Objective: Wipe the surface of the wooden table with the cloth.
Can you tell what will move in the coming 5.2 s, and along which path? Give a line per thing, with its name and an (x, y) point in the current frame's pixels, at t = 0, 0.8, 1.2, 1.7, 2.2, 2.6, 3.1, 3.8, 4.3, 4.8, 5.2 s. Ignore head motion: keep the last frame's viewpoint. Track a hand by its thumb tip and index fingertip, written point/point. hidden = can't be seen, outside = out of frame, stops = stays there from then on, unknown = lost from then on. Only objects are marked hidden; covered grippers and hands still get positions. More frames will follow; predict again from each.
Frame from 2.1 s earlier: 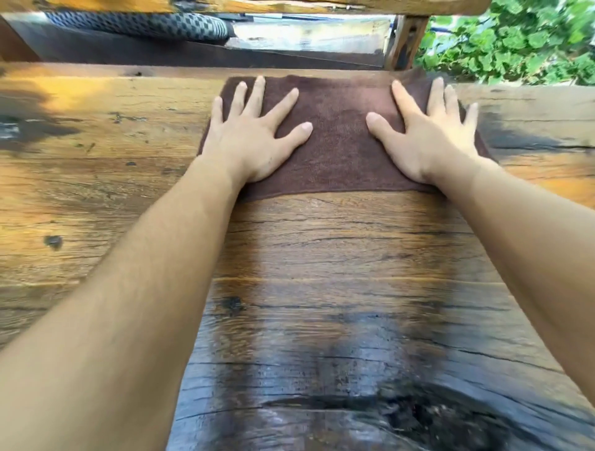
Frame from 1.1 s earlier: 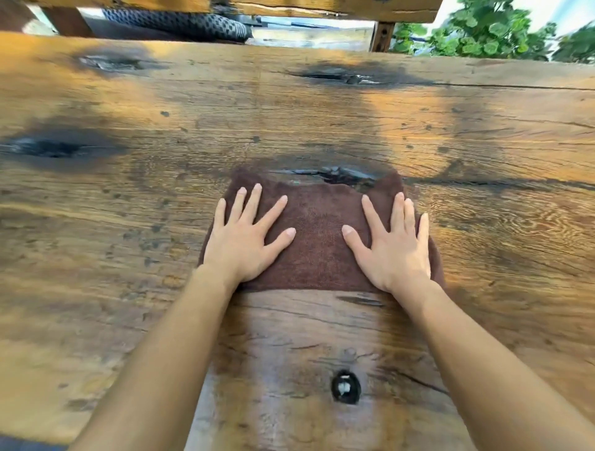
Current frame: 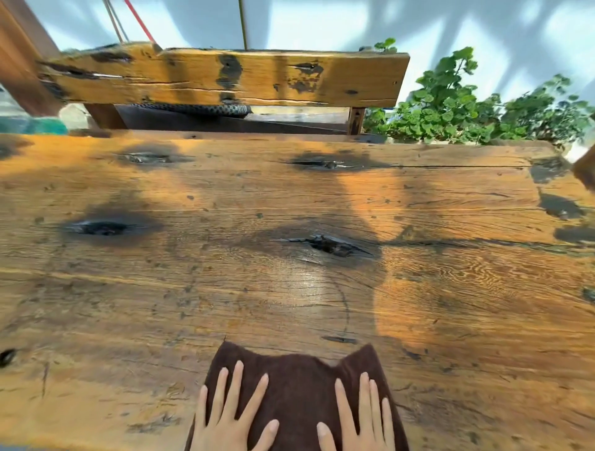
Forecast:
brown cloth: (297, 409) (281, 333) (269, 260) (267, 189) (269, 158) (269, 153) (262, 163) (240, 227) (219, 309) (200, 398) (196, 422)
left hand: (274, 416)/(262, 381) (263, 322)/(254, 292) (256, 247)/(248, 225) (255, 177)/(249, 163) (259, 143)/(256, 136) (259, 138)/(255, 132) (251, 158)/(251, 146) (226, 225)/(227, 206) (198, 311)/(202, 280) (177, 401)/(182, 358) outside/(167, 408)
right hand: (325, 411)/(346, 375) (282, 342)/(305, 304) (275, 255)/(296, 230) (268, 177)/(287, 162) (268, 141)/(286, 129) (274, 134)/(286, 119) (265, 159)/(281, 144) (244, 227)/(261, 206) (223, 311)/(245, 277) (212, 405)/(237, 360) outside/(229, 406)

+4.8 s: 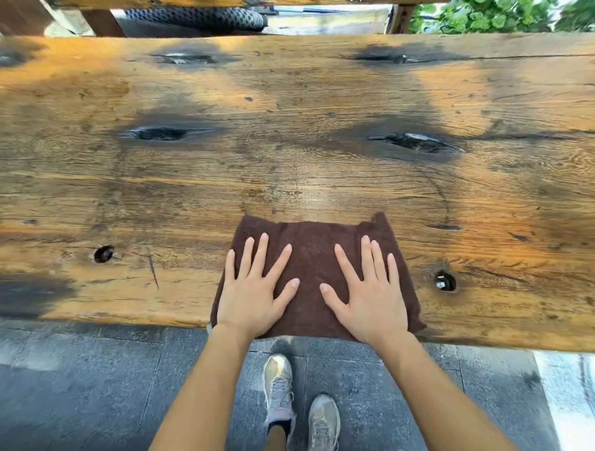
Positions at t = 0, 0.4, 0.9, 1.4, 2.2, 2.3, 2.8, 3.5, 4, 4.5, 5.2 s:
brown cloth: (312, 279) (314, 298) (314, 293) (304, 212) (301, 86) (301, 75) (305, 55) (286, 76) (260, 141) (233, 213) (208, 289)
left hand: (293, 280)/(286, 245) (290, 327)/(281, 289) (293, 305)/(281, 270) (292, 206)/(276, 179) (292, 77)/(283, 60) (293, 62)/(285, 48) (296, 39)/(289, 29) (275, 77)/(271, 61) (247, 142)/(243, 121) (217, 215)/(212, 185) (185, 304)/(180, 265)
right hand: (327, 284)/(342, 246) (328, 328)/(344, 283) (323, 315)/(341, 274) (310, 206)/(328, 178) (303, 77)/(320, 60) (303, 64)/(320, 49) (306, 40)/(325, 28) (288, 78)/(307, 61) (263, 144)/(283, 122) (237, 216)/(259, 186) (216, 308)/(241, 271)

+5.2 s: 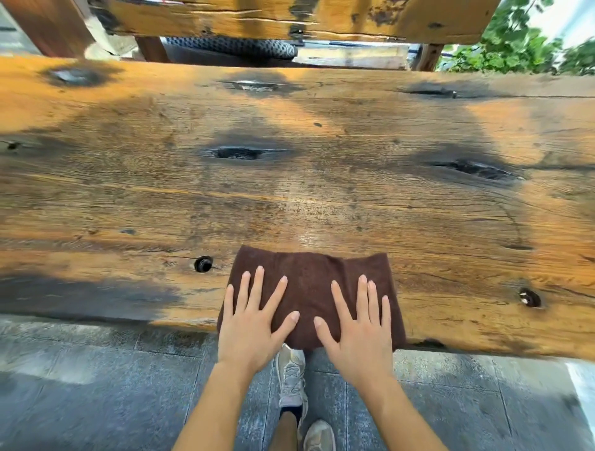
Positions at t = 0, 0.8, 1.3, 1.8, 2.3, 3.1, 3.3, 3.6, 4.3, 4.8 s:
brown cloth: (311, 300) (308, 253) (306, 146) (307, 94) (307, 85) (300, 105) (297, 126) (290, 163) (268, 277) (254, 306)
left hand: (294, 313)/(283, 277) (299, 244)/(285, 218) (300, 133)/(289, 117) (303, 81)/(294, 69) (305, 65)/(292, 71) (293, 101)/(284, 88) (288, 122)/(280, 106) (279, 159)/(270, 141) (248, 277)/(240, 250) (231, 333)/(216, 310)
right hand: (321, 318)/(337, 284) (314, 244)/(331, 218) (311, 137)/(326, 123) (309, 83)/(324, 72) (308, 66)/(326, 63) (303, 102)/(320, 89) (299, 122)/(316, 108) (292, 159)/(310, 141) (274, 273)/(296, 245) (260, 331)/(285, 314)

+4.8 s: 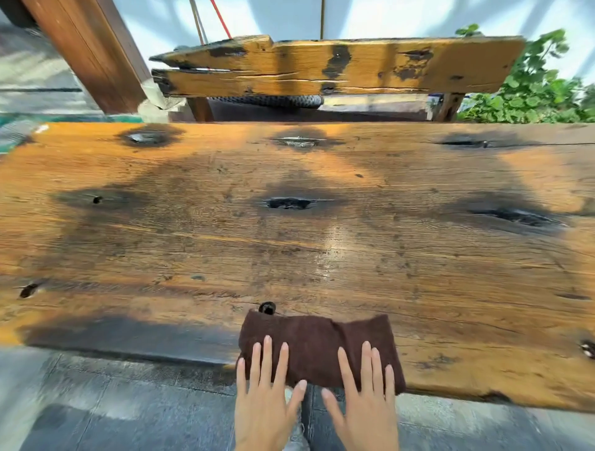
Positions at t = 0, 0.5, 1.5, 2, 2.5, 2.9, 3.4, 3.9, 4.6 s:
brown cloth: (318, 352) (313, 335) (300, 209) (301, 157) (305, 140) (304, 137) (298, 145) (290, 194) (270, 331)
left hand: (300, 379)/(280, 355) (303, 330)/(292, 299) (292, 198)/(282, 181) (297, 144)/(290, 133) (302, 121)/(295, 114) (300, 121)/(295, 113) (294, 145)/(289, 135) (284, 196)/(278, 179) (259, 338)/(249, 307)
right hand: (330, 379)/(346, 361) (317, 342)/(338, 317) (304, 203)/(320, 186) (304, 145)/(318, 134) (306, 121)/(322, 116) (308, 121)/(321, 114) (301, 145)/(314, 133) (294, 198)/(306, 181) (278, 343)/(294, 309)

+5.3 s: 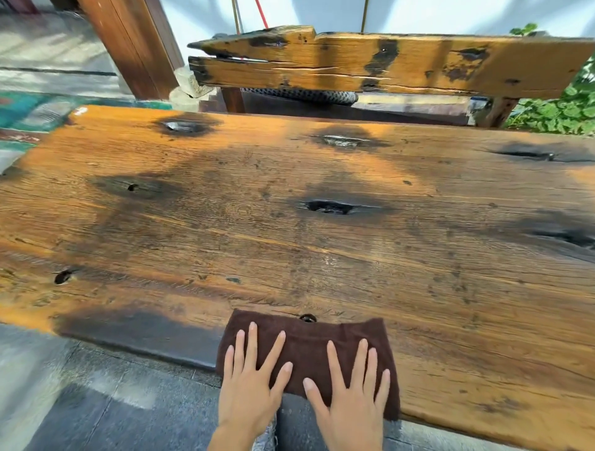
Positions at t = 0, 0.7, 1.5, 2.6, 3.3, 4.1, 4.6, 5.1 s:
brown cloth: (307, 361) (305, 294) (298, 164) (298, 131) (281, 155) (241, 252) (222, 310) (219, 324)
left hand: (289, 366)/(282, 332) (290, 276)/(283, 251) (289, 150)/(286, 138) (292, 114)/(288, 105) (274, 154)/(274, 141) (228, 253)/(230, 229) (208, 311)/(211, 280) (203, 338)/(203, 305)
right hand: (307, 382)/(330, 350) (314, 283)/(330, 261) (304, 152)/(319, 141) (304, 107)/(316, 100) (283, 154)/(297, 140) (241, 255)/(261, 231) (227, 318)/(250, 287) (220, 338)/(244, 305)

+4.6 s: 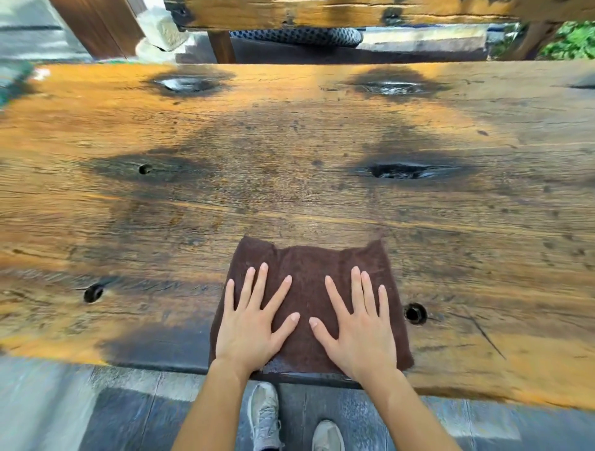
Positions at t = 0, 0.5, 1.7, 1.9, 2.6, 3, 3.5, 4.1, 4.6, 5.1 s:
brown cloth: (309, 310) (309, 328) (283, 136) (284, 107) (282, 82) (270, 105) (251, 181) (223, 296) (210, 337) (207, 327)
left hand: (294, 314)/(286, 276) (294, 346)/(281, 306) (274, 129)/(266, 111) (276, 100)/(270, 84) (274, 74)/(270, 59) (262, 104)/(259, 87) (238, 184)/(236, 161) (206, 300)/(204, 262) (187, 371)/(185, 329) (188, 330)/(192, 301)
right hand: (316, 318)/(333, 278) (316, 345)/(334, 301) (281, 127)/(300, 109) (282, 99)/(301, 84) (283, 74)/(302, 58) (272, 107)/(290, 91) (249, 187)/(269, 163) (227, 306)/(250, 271) (212, 372)/(239, 328) (204, 330)/(241, 297)

